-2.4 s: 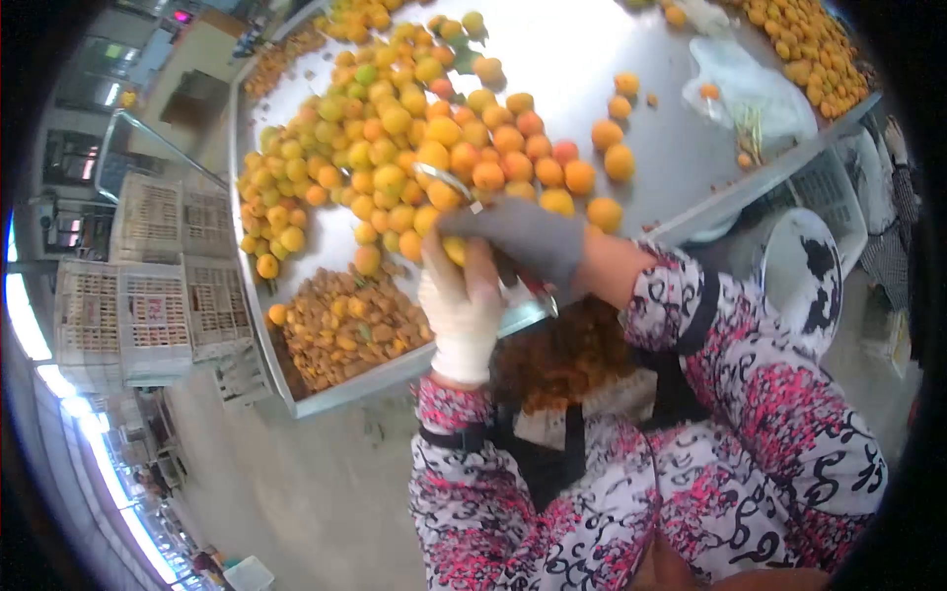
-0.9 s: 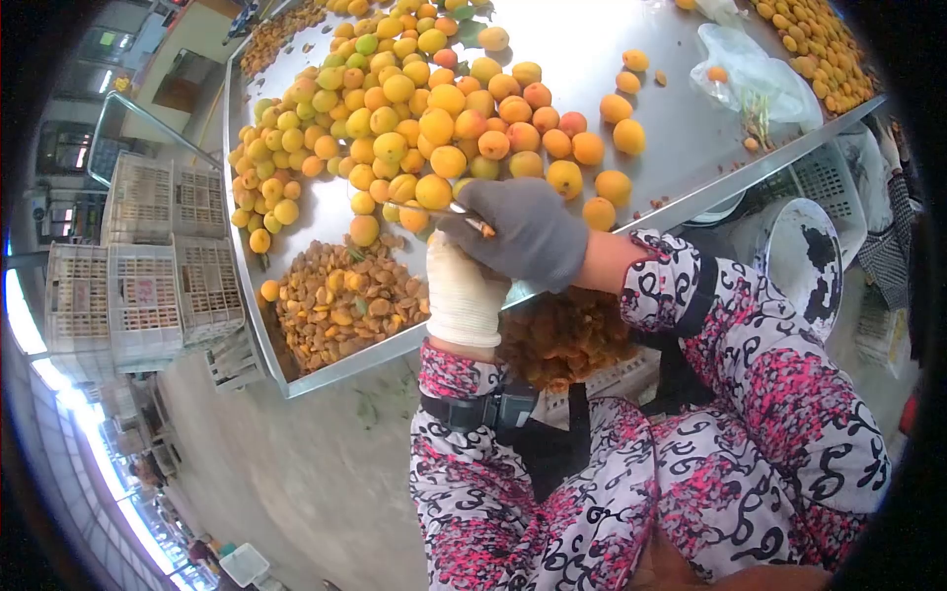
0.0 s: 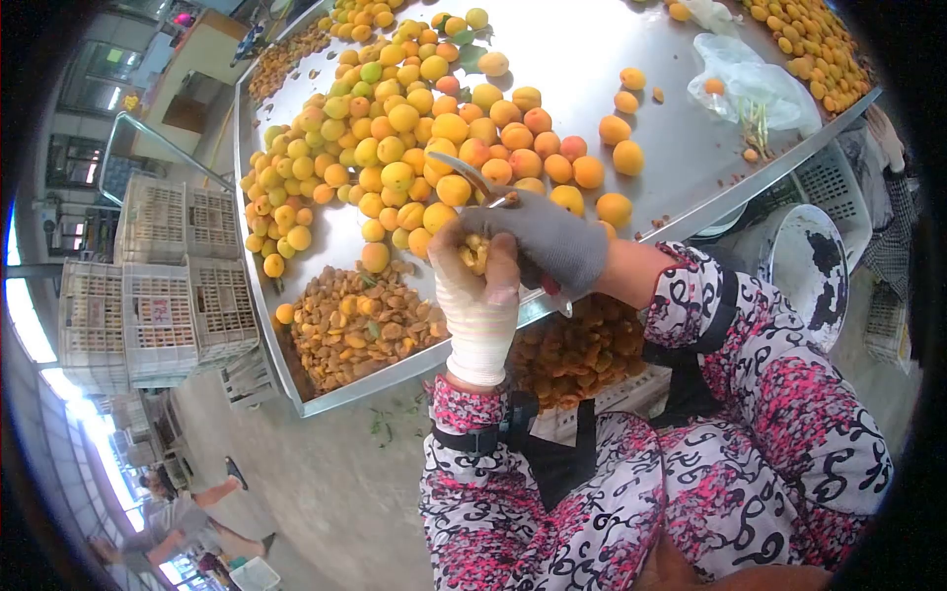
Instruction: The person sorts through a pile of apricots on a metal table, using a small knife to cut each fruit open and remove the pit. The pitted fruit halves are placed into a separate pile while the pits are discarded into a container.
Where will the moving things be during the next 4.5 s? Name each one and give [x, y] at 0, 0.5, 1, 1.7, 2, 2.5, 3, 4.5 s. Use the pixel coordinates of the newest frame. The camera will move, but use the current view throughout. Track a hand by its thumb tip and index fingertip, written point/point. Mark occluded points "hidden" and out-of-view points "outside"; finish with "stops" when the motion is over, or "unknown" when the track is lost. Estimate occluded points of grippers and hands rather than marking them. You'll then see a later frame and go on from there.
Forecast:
small curved knife with red handle: [496, 197] [494, 211] [496, 215] [496, 211] [498, 211] [517, 207] [505, 263] [494, 196]
yellow-orange apricot: [475, 253] [487, 263] [483, 270] [490, 267] [491, 263] hidden hidden hidden
left hand: [499, 242]/[465, 221] [504, 258]/[470, 229] [493, 267]/[466, 237] [508, 272]/[487, 232] [498, 278]/[472, 232] [511, 276]/[496, 227] [452, 264]/[444, 234] [492, 248]/[464, 225]
right hand: [485, 241]/[453, 232] [503, 252]/[466, 247] [477, 253]/[464, 244] [473, 240]/[490, 249] [474, 240]/[491, 253] [499, 231]/[509, 258] [517, 304]/[497, 301] [471, 224]/[472, 240]

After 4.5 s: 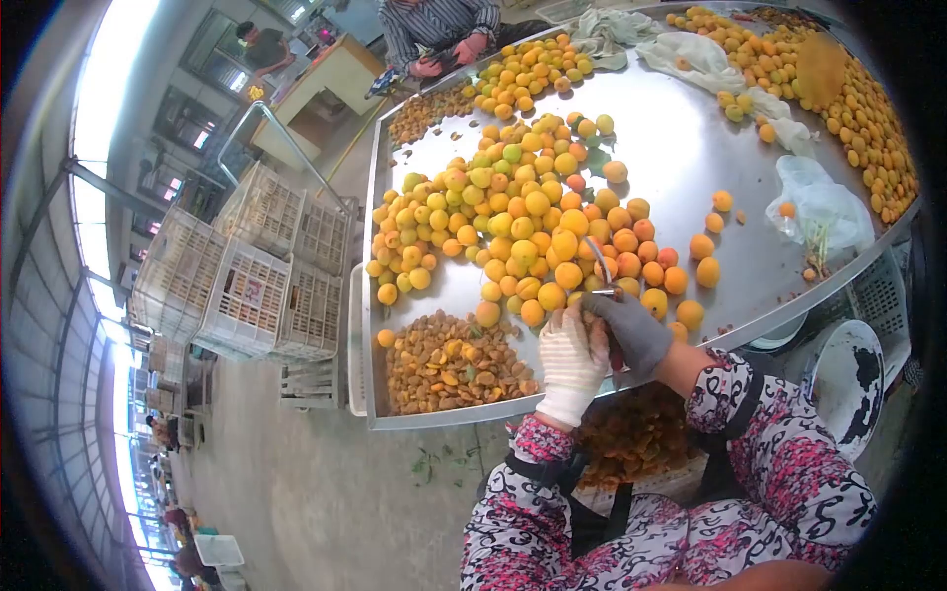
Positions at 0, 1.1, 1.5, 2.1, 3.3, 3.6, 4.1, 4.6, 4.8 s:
small curved knife with red handle: [608, 285] [588, 282] [595, 278] [597, 273] [595, 303] [595, 389] [674, 268] [671, 260] [632, 271]
yellow-orange apricot: hidden hidden hidden hidden [500, 317] [492, 332] [605, 404] hidden hidden
orange apricot: [675, 281] [675, 281] [675, 281] [675, 281] [675, 281] [675, 281] [673, 281] [654, 275] [614, 301]
left hand: [597, 325]/[581, 302] [598, 324]/[586, 301] [589, 311]/[581, 291] [580, 303]/[577, 289] [482, 309]/[506, 308] [476, 324]/[494, 320] [604, 391]/[613, 386] [514, 325]/[503, 306] [588, 324]/[583, 288]
right hand: [588, 302]/[583, 316] [578, 313]/[579, 299] [575, 307]/[575, 310] [587, 278]/[586, 286] [591, 335]/[590, 332] [597, 408]/[596, 395] [674, 278]/[685, 268] [664, 282]/[671, 260] [630, 304]/[616, 286]

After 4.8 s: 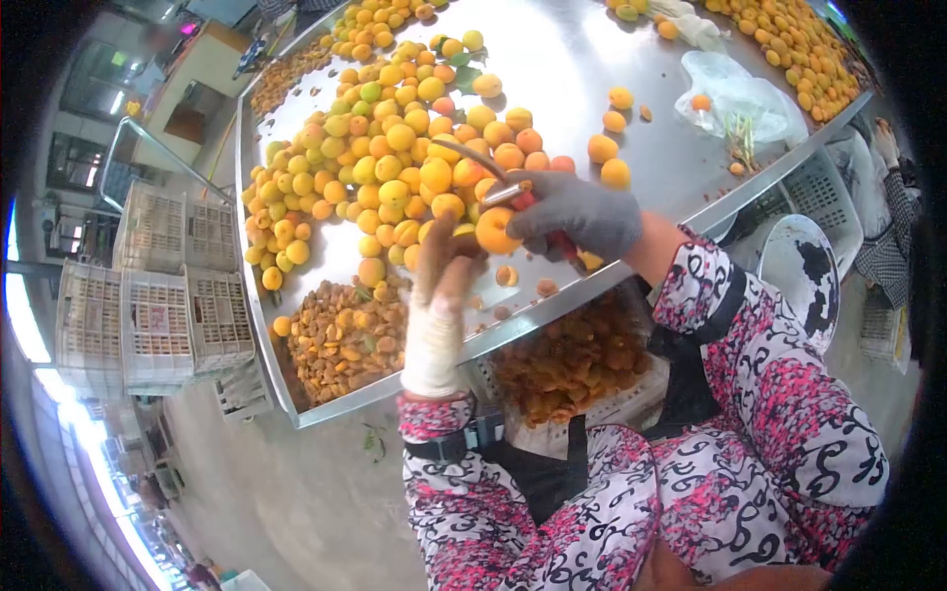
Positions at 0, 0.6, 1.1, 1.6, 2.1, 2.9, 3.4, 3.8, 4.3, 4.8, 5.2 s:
small curved knife with red handle: [511, 188] [478, 193] [471, 215] [472, 221] [477, 235] [478, 226] [476, 227] [481, 246] [486, 246] [476, 255] [474, 246]
orange apricot: [499, 229] [448, 246] [463, 258] [451, 249] [418, 248] [448, 255] [428, 249] [425, 249] [422, 254] [430, 239] [418, 237]
left hand: [463, 267]/[455, 222] [435, 253]/[441, 221] [460, 254]/[461, 233] [456, 249]/[451, 231] [427, 255]/[411, 219] [461, 255]/[466, 239] [413, 257]/[414, 223] [424, 257]/[411, 222] [426, 267]/[409, 225] [402, 253]/[423, 226] [425, 243]/[433, 221]
right hand: [514, 229]/[495, 210] [471, 218]/[476, 232] [468, 232]/[483, 238] [466, 235]/[485, 229] [468, 251]/[484, 244] [465, 244]/[478, 243] [469, 246]/[487, 240] [470, 262]/[485, 253] [475, 262]/[487, 256] [460, 264]/[474, 263] [461, 258]/[466, 248]

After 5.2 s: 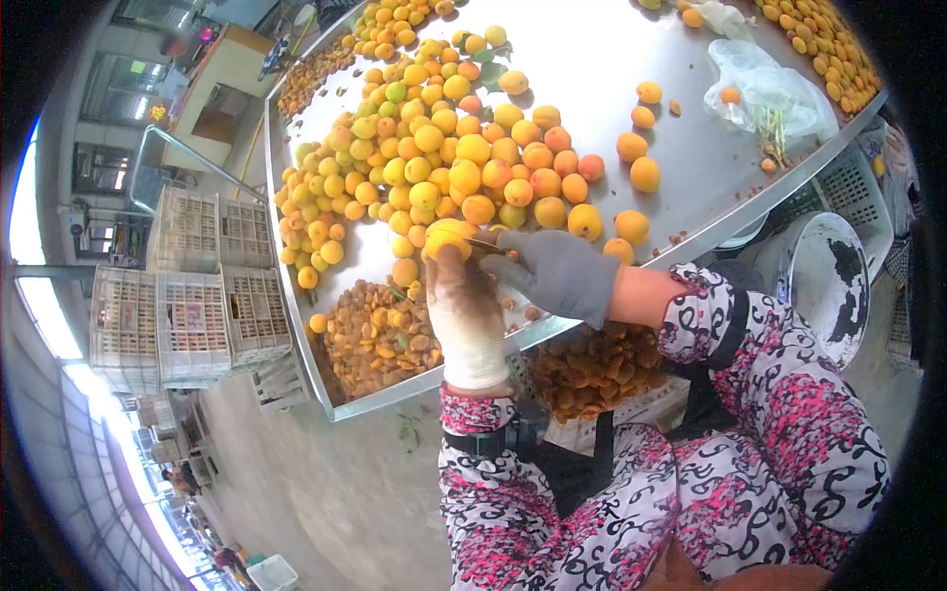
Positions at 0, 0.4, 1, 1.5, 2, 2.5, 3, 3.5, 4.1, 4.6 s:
small curved knife with red handle: [503, 253] [502, 259] [489, 269] [522, 219] [540, 216] [501, 233] [534, 143] [510, 222] [570, 121] [539, 160]
orange apricot: [448, 242] [451, 249] [451, 254] [510, 266] [490, 298] [505, 280] [525, 275] [499, 269] [507, 275] [528, 277]
left hand: [454, 251]/[462, 228] [443, 251]/[444, 229] [434, 252]/[450, 241] [532, 269]/[491, 236] [484, 300]/[505, 275] [506, 268]/[493, 235] [494, 249]/[534, 249] [474, 246]/[504, 231] [471, 252]/[520, 239] [496, 252]/[524, 250]
right hand: [490, 266]/[496, 253] [489, 275]/[505, 267] [477, 291]/[486, 283] [501, 246]/[522, 265] [521, 219]/[511, 234] [480, 274]/[491, 260] [501, 154]/[510, 181] [499, 266]/[511, 257] [537, 117]/[531, 154] [491, 188]/[492, 186]

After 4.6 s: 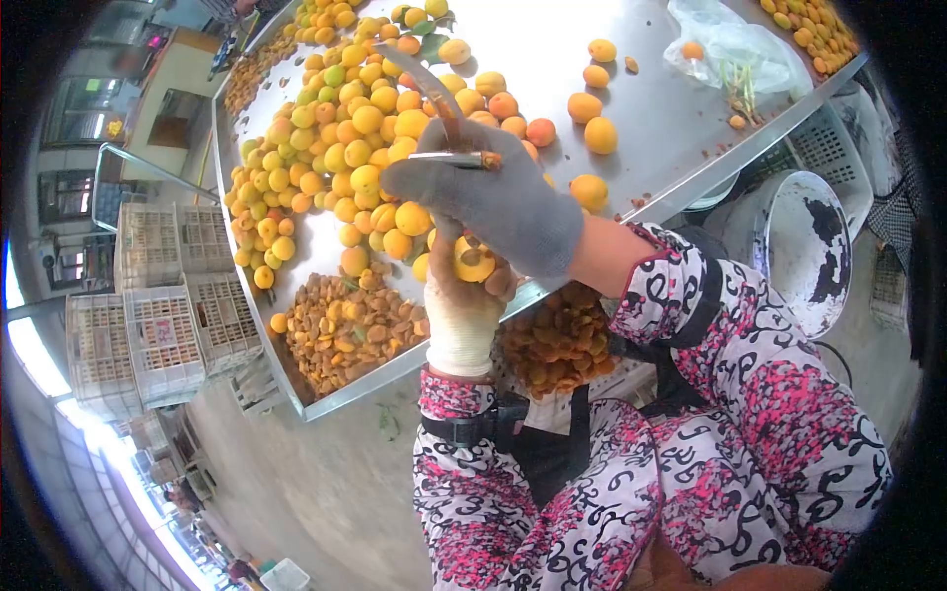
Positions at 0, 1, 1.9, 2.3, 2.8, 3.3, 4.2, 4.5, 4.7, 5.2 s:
small curved knife with red handle: [454, 130] [459, 137] [476, 213] [589, 122] [562, 107] [464, 167] [479, 249] [456, 237] [452, 247] [450, 237]
orange apricot: [473, 259] [475, 264] [418, 271] [503, 327] hidden hidden hidden hidden hidden hidden
orange apricot: [599, 136] [599, 136] [599, 136] [583, 140] [556, 148] [430, 246] [407, 259] [395, 229] [387, 243] [396, 236]
left hand: [435, 235]/[467, 229] [442, 233]/[483, 229] [387, 254]/[418, 237] [517, 332]/[529, 310] [501, 276]/[481, 227] [456, 263]/[415, 212] [420, 273]/[405, 226] [370, 242]/[401, 201] [379, 246]/[384, 210] [394, 225]/[405, 205]
right hand: [395, 171]/[406, 167] [404, 175]/[425, 189] [472, 246]/[482, 225] [585, 145]/[601, 122] [542, 141]/[558, 146] [455, 201]/[467, 209] [473, 275]/[492, 263] [439, 257]/[456, 245] [436, 267]/[456, 260] [430, 266]/[446, 253]

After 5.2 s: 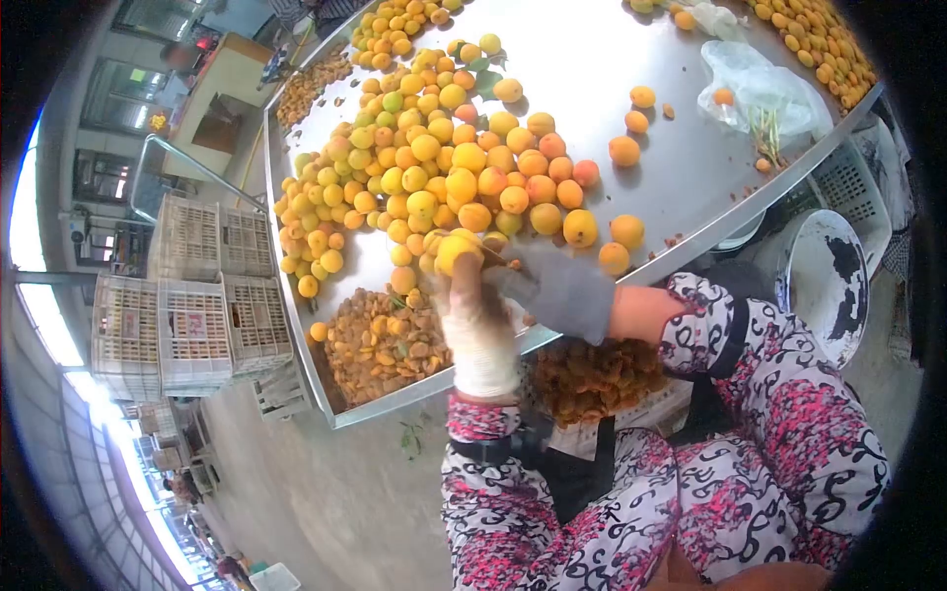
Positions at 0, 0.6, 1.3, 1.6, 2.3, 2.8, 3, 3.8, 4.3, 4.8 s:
small curved knife with red handle: [506, 262] [500, 273] [516, 221] [521, 206] [525, 187] [512, 294] [525, 171] [546, 141] [495, 237] [493, 264]
orange apricot: [459, 256] [458, 257] [441, 267] [514, 258] [488, 286] [465, 298] [493, 287] [535, 287] [530, 307] [490, 283]
left hand: [460, 245]/[468, 229] [423, 266]/[463, 237] [462, 264]/[435, 242] [532, 262]/[483, 231] [454, 272]/[503, 247] [430, 292]/[462, 263] [450, 275]/[504, 257] [562, 292]/[523, 253] [496, 252]/[524, 243] [525, 282]/[480, 239]
right hand: [488, 285]/[500, 277] [492, 288]/[498, 266] [492, 244]/[512, 269] [501, 244]/[484, 236] [507, 193]/[508, 223] [505, 317]/[531, 324] [501, 206]/[523, 244] [487, 194]/[496, 196] [451, 271]/[476, 265] [500, 276]/[500, 258]

